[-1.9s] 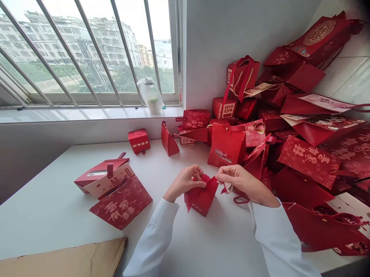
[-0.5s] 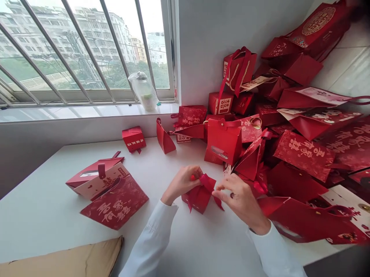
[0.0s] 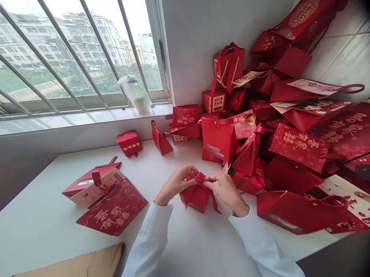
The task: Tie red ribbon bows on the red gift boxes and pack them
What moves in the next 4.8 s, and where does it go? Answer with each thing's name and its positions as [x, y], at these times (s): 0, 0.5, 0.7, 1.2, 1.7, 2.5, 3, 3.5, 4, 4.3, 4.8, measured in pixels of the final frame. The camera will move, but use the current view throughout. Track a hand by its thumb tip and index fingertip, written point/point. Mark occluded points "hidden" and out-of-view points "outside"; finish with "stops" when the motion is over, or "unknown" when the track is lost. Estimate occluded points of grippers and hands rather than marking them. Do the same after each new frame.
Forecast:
left hand: [202, 178]/[200, 179] [192, 178]/[196, 172] [191, 178]/[196, 171] [192, 179]/[197, 173] [194, 177]/[197, 169] [192, 179]/[195, 167] [188, 180]/[187, 169] [181, 181]/[181, 176] [201, 179]/[198, 185] [196, 183]/[197, 188] [197, 183]/[198, 184]
right hand: [205, 181]/[200, 184] [202, 182]/[199, 185] [200, 182]/[198, 186] [199, 182]/[200, 186] [200, 181]/[202, 187] [202, 179]/[198, 174] [206, 177]/[203, 182] [210, 179]/[204, 182] [203, 179]/[203, 176] [204, 176]/[202, 179] [204, 180]/[202, 171]

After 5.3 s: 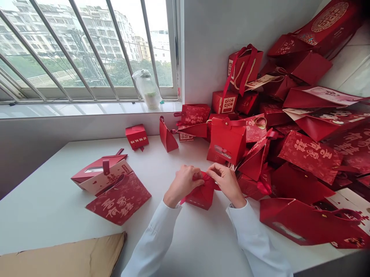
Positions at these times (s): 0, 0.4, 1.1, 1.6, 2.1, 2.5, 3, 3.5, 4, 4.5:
left hand: [203, 180]/[201, 184] [200, 179]/[197, 178] [191, 177]/[192, 175] [206, 178]/[203, 183] [205, 178]/[200, 184] [203, 182]/[199, 186] [206, 176]/[200, 184] [204, 176]/[198, 184] [204, 182]/[199, 187] [202, 179]/[198, 185]
right hand: [208, 170]/[208, 176] [207, 170]/[207, 175] [204, 176]/[205, 171] [205, 175]/[208, 167] stops

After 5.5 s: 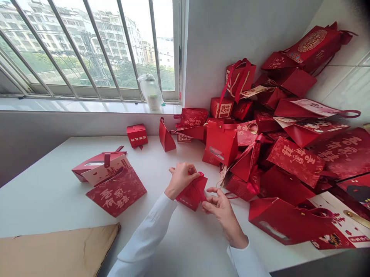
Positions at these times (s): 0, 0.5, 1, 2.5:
left hand: [200, 173]/[195, 179] [201, 172]/[195, 179] [184, 172]/[181, 174] [186, 165]/[180, 163]
right hand: [202, 201]/[207, 193] [199, 203]/[205, 195] [204, 171]/[206, 171] [208, 179]/[207, 176]

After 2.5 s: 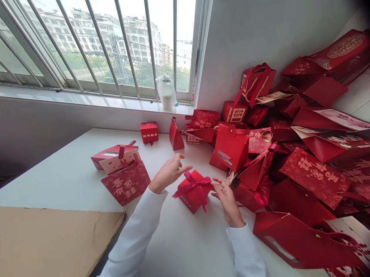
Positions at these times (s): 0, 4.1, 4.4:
small red gift box with gold emblem and ribbon: [149, 132] [141, 130] [155, 140]
left hand: [193, 165]/[187, 162] [155, 126]/[138, 129] [149, 136]/[155, 136]

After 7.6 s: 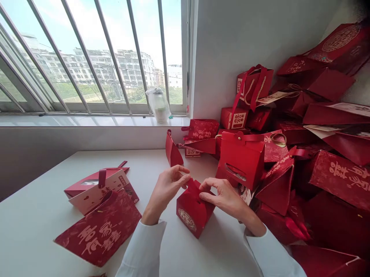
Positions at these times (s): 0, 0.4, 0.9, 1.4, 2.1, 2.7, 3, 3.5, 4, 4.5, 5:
small red gift box with gold emblem and ribbon: [195, 209] [197, 212] [198, 212] [198, 213] [203, 212] [211, 215] stops
left hand: [194, 174]/[190, 175] [197, 175]/[195, 174] [201, 184]/[200, 180] [205, 190]/[208, 189] [202, 197]/[201, 203] [209, 194]/[212, 198] [191, 184]/[186, 194] [179, 195]/[166, 211] [202, 205]/[198, 210] [202, 193]/[200, 202] [193, 203]/[184, 209]
right hand: [202, 194]/[200, 197] [201, 194]/[200, 190] [204, 183]/[202, 184] [210, 198]/[207, 204] [255, 161]/[255, 163] [231, 199]/[243, 208] [208, 211]/[223, 218] [226, 205]/[220, 208] [222, 202]/[216, 200] [217, 205]/[224, 212] [220, 200]/[225, 205]

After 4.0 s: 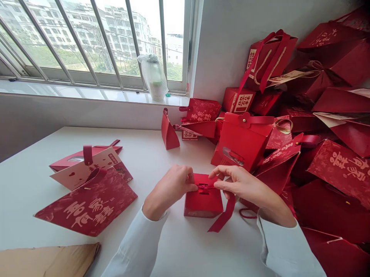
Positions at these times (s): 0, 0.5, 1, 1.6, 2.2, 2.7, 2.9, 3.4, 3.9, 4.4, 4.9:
small red gift box with gold emblem and ribbon: [203, 196] [202, 197] [201, 198] [197, 205] [199, 201] [201, 202] [201, 202] [198, 194] [196, 189] [198, 194] [199, 194]
left hand: [195, 186]/[191, 191] [196, 175]/[193, 184] [186, 184]/[176, 190] [180, 193]/[172, 195] [182, 192]/[175, 196] [193, 193]/[184, 195] [195, 197]/[187, 199] [191, 187]/[181, 190] [191, 187]/[178, 188] [189, 194]/[175, 189] [196, 190]/[185, 194]
right hand: [217, 185]/[210, 183] [211, 188]/[217, 194] [215, 183]/[219, 188] [217, 190]/[221, 195] [217, 182]/[216, 183] [209, 190]/[217, 197] [214, 190]/[217, 195] [209, 180]/[212, 182] [206, 177]/[208, 181] [209, 179]/[209, 182] [208, 180]/[210, 183]

